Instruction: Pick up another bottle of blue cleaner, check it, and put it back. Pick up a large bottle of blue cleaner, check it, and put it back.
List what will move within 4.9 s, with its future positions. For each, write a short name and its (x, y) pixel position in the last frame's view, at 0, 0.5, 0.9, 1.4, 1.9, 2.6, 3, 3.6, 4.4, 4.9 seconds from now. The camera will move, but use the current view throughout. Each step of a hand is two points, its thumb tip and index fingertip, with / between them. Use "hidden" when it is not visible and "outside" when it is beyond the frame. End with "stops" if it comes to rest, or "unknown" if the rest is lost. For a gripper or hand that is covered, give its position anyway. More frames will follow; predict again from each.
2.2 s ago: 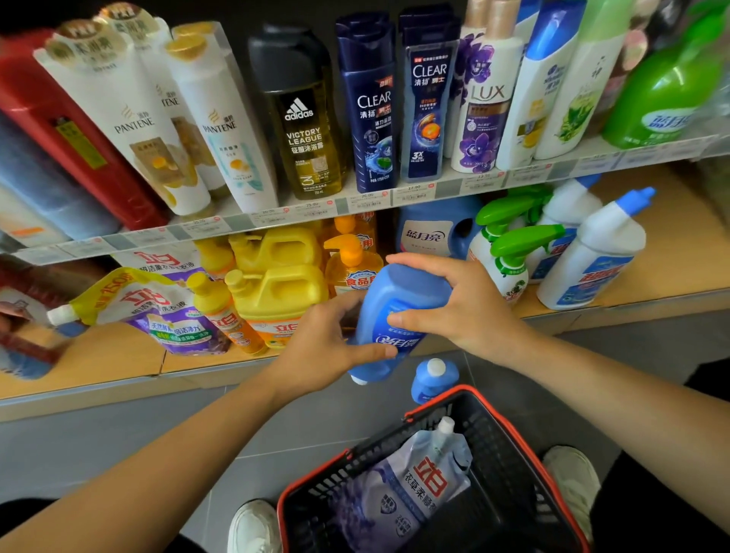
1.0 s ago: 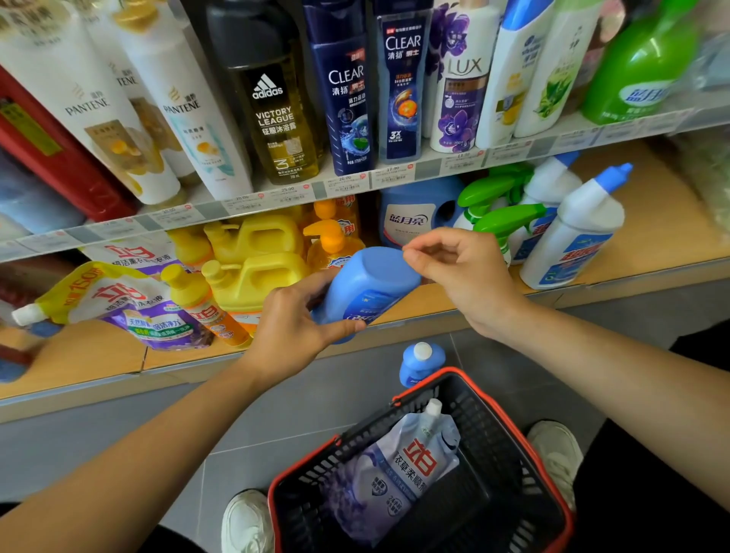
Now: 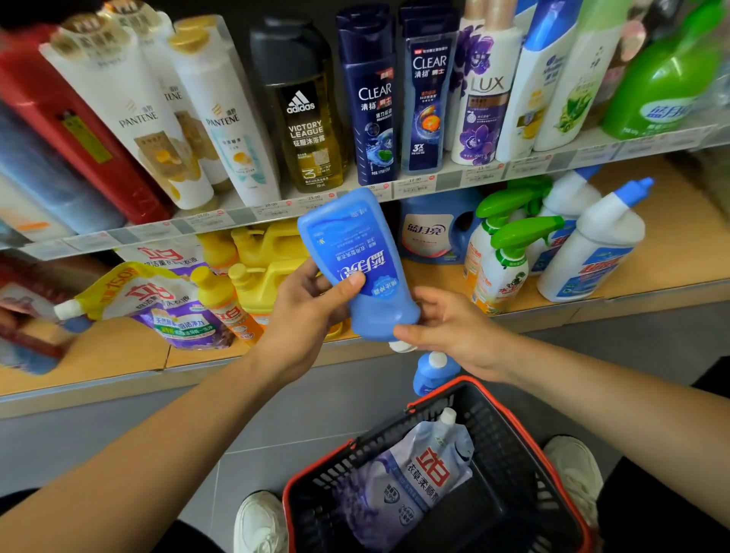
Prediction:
small blue cleaner bottle: (359, 268) (399, 280) (421, 308) (463, 342) (466, 356) (476, 357) stops
large blue cleaner jug: (437, 228) (437, 228) (437, 228) (437, 228) (437, 228) (437, 228) (436, 225) (441, 230) (450, 254) (438, 262)
left hand: (358, 280)/(357, 259) (358, 299)/(340, 324) (365, 291)/(347, 233) (379, 301)/(354, 234) (368, 294)/(353, 233) (440, 247)/(411, 224) (450, 224)/(401, 209) (458, 243)/(417, 219) (470, 261)/(424, 218) (442, 280)/(412, 227)
right hand: (394, 334)/(389, 305) (441, 293)/(441, 259) (439, 304)/(432, 274) (454, 337)/(466, 322) (461, 350)/(467, 326) (500, 244)/(503, 216) (494, 246)/(500, 218) stops

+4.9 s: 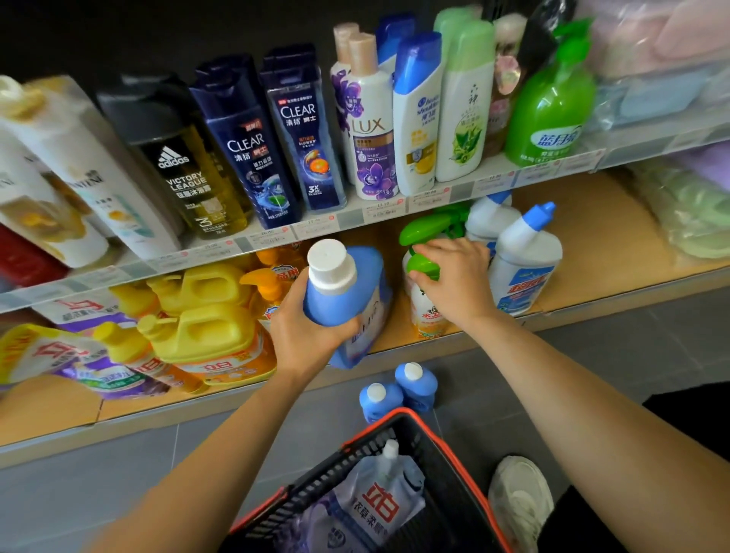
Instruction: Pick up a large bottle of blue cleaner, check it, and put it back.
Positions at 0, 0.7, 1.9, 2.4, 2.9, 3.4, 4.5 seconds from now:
large blue cleaner jug: (348, 302) (290, 419) (305, 441) (289, 445) (310, 441) (319, 409) (222, 445)
left hand: (356, 318)/(323, 266) (248, 427)/(246, 351) (246, 393)/(233, 333) (226, 364)/(194, 336) (240, 351)/(207, 303) (223, 363)/(227, 370) (217, 418)/(229, 437)
right hand: (412, 271)/(415, 245) (335, 340)/(335, 368) (318, 376)/(342, 391) (285, 410)/(329, 417) (296, 421)/(342, 416) (317, 381)/(336, 402) (295, 410)/(302, 363)

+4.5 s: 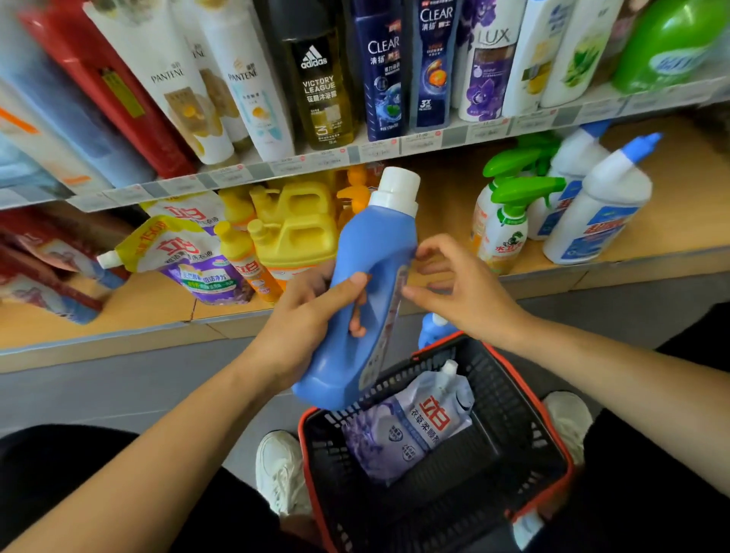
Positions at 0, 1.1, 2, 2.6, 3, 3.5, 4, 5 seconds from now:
large blue cleaner jug: (363, 296) (330, 281) (329, 317) (330, 310) (391, 327) (456, 368) (451, 349) (447, 225)
left hand: (361, 273)/(363, 295) (329, 259)/(330, 240) (326, 267)/(314, 287) (351, 292)/(347, 284) (391, 309)/(384, 311) (346, 268)/(339, 276) (408, 254)/(397, 236) (437, 198)/(419, 168)
right hand: (404, 293)/(411, 255) (379, 341)/(377, 282) (415, 305)/(388, 330) (417, 327)/(413, 302) (385, 345)/(383, 322) (442, 360)/(452, 344) (455, 356)/(465, 357) (446, 251)/(459, 239)

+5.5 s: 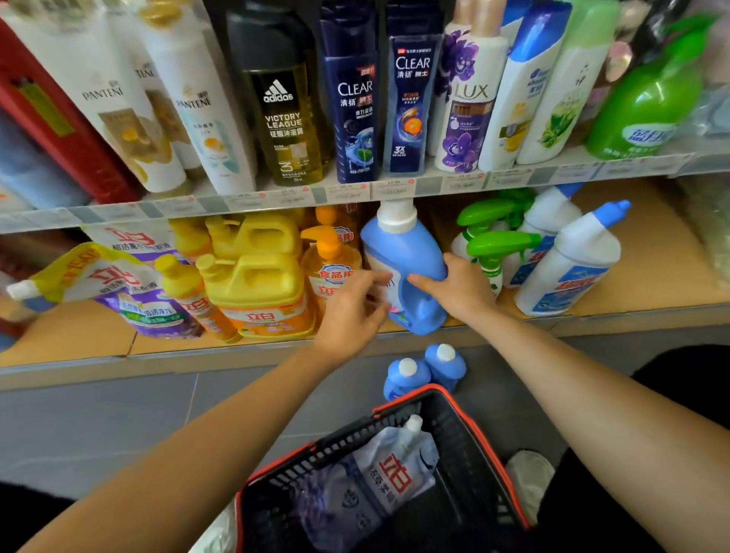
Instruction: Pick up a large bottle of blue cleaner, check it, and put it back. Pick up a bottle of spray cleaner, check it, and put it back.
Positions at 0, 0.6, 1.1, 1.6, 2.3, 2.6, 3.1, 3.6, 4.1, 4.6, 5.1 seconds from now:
small blue cleaner bottle: (445, 366) (445, 366) (445, 366) (441, 368) (452, 370) (455, 337) (431, 285) (437, 283) (445, 280) (441, 273) (441, 273)
small blue cleaner bottle: (406, 379) (406, 379) (393, 376) (379, 364) (398, 287) (396, 287) (393, 281) (405, 279) (389, 272) stops
large blue cleaner jug: (404, 270) (399, 253) (399, 244) (405, 231) stops
white and orange spray bottle with green trigger: (488, 263) (488, 263) (488, 263) (488, 263) (488, 263) (488, 263) (488, 263) (477, 281) (495, 280) (494, 298) (410, 307)
left hand: (382, 304)/(386, 277) (391, 379)/(397, 362) (390, 374)/(390, 356) (379, 356)/(383, 335) (402, 268)/(406, 246) (389, 278)/(397, 247) (386, 274)/(387, 241) (413, 272)/(407, 233) (434, 271)/(452, 241) (478, 314)/(463, 260) (436, 351)/(404, 296)
right hand: (409, 276)/(436, 277) (424, 253)/(446, 229) (412, 247)/(447, 214) (436, 351)/(443, 332) (469, 355)/(474, 355) (476, 314)/(479, 311) (445, 261)/(437, 252) (485, 265)/(483, 220) (514, 255)/(525, 246) (533, 242)/(536, 247) (491, 227)/(514, 206)

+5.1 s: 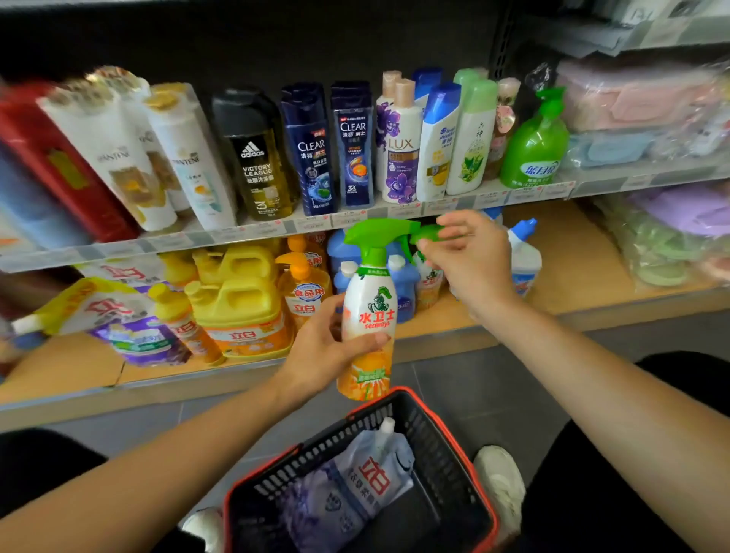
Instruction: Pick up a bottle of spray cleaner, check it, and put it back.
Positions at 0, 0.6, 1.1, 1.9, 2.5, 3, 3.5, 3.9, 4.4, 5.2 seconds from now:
white and orange spray bottle with green trigger: (370, 314) (374, 362) (371, 352) (375, 340) (354, 376) (359, 370) (360, 373) (364, 364) (347, 343) (369, 347)
left hand: (385, 341)/(361, 302) (386, 394)/(364, 335) (368, 368)/(385, 354) (372, 366)/(357, 316) (337, 316)/(331, 299) (337, 315)/(330, 298) (348, 327)/(327, 302) (315, 299)/(314, 290) (340, 318)/(342, 298) (336, 329)/(336, 298)
right hand: (419, 242)/(435, 226) (371, 308)/(368, 306) (392, 288)/(371, 289) (370, 320)/(377, 313) (349, 348)/(334, 343) (336, 359)/(337, 336) (338, 360)/(335, 342) (345, 353)/(342, 330) (351, 332)/(350, 286) (365, 335)/(358, 301)

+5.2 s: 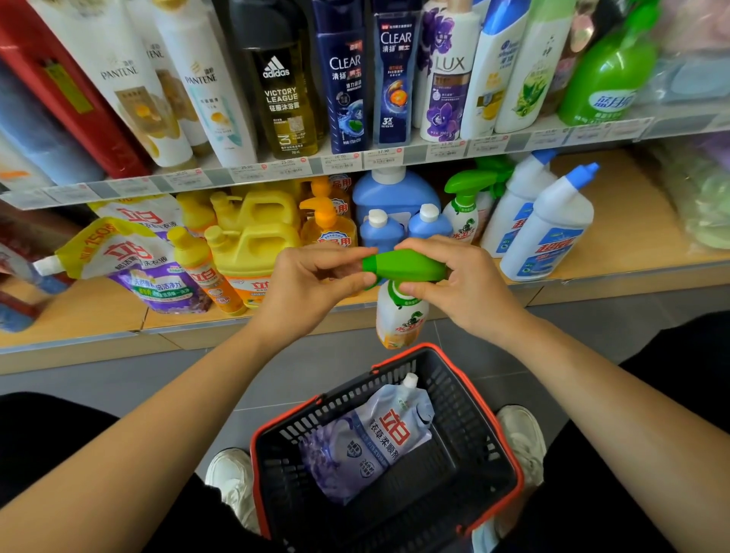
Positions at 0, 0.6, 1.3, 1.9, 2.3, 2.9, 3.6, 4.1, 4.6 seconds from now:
white and orange spray bottle with green trigger: (403, 300) (406, 324) (412, 281) (402, 287) (394, 291) (396, 280) (393, 297) (420, 270) (436, 257)
left hand: (370, 279)/(370, 244) (367, 270)/(374, 251) (397, 351)/(382, 308) (393, 311)/(373, 252) (369, 262)/(378, 249) (373, 280)/(377, 250) (348, 256)/(352, 246) (399, 355)/(395, 337) (391, 307)/(379, 286)
right hand: (401, 286)/(394, 249) (405, 283)/(397, 252) (460, 217)/(455, 202) (393, 327)/(389, 255) (390, 329)/(386, 261) (390, 309)/(392, 262) (384, 317)/(384, 260) (425, 260)/(423, 244) (457, 240)/(445, 242)

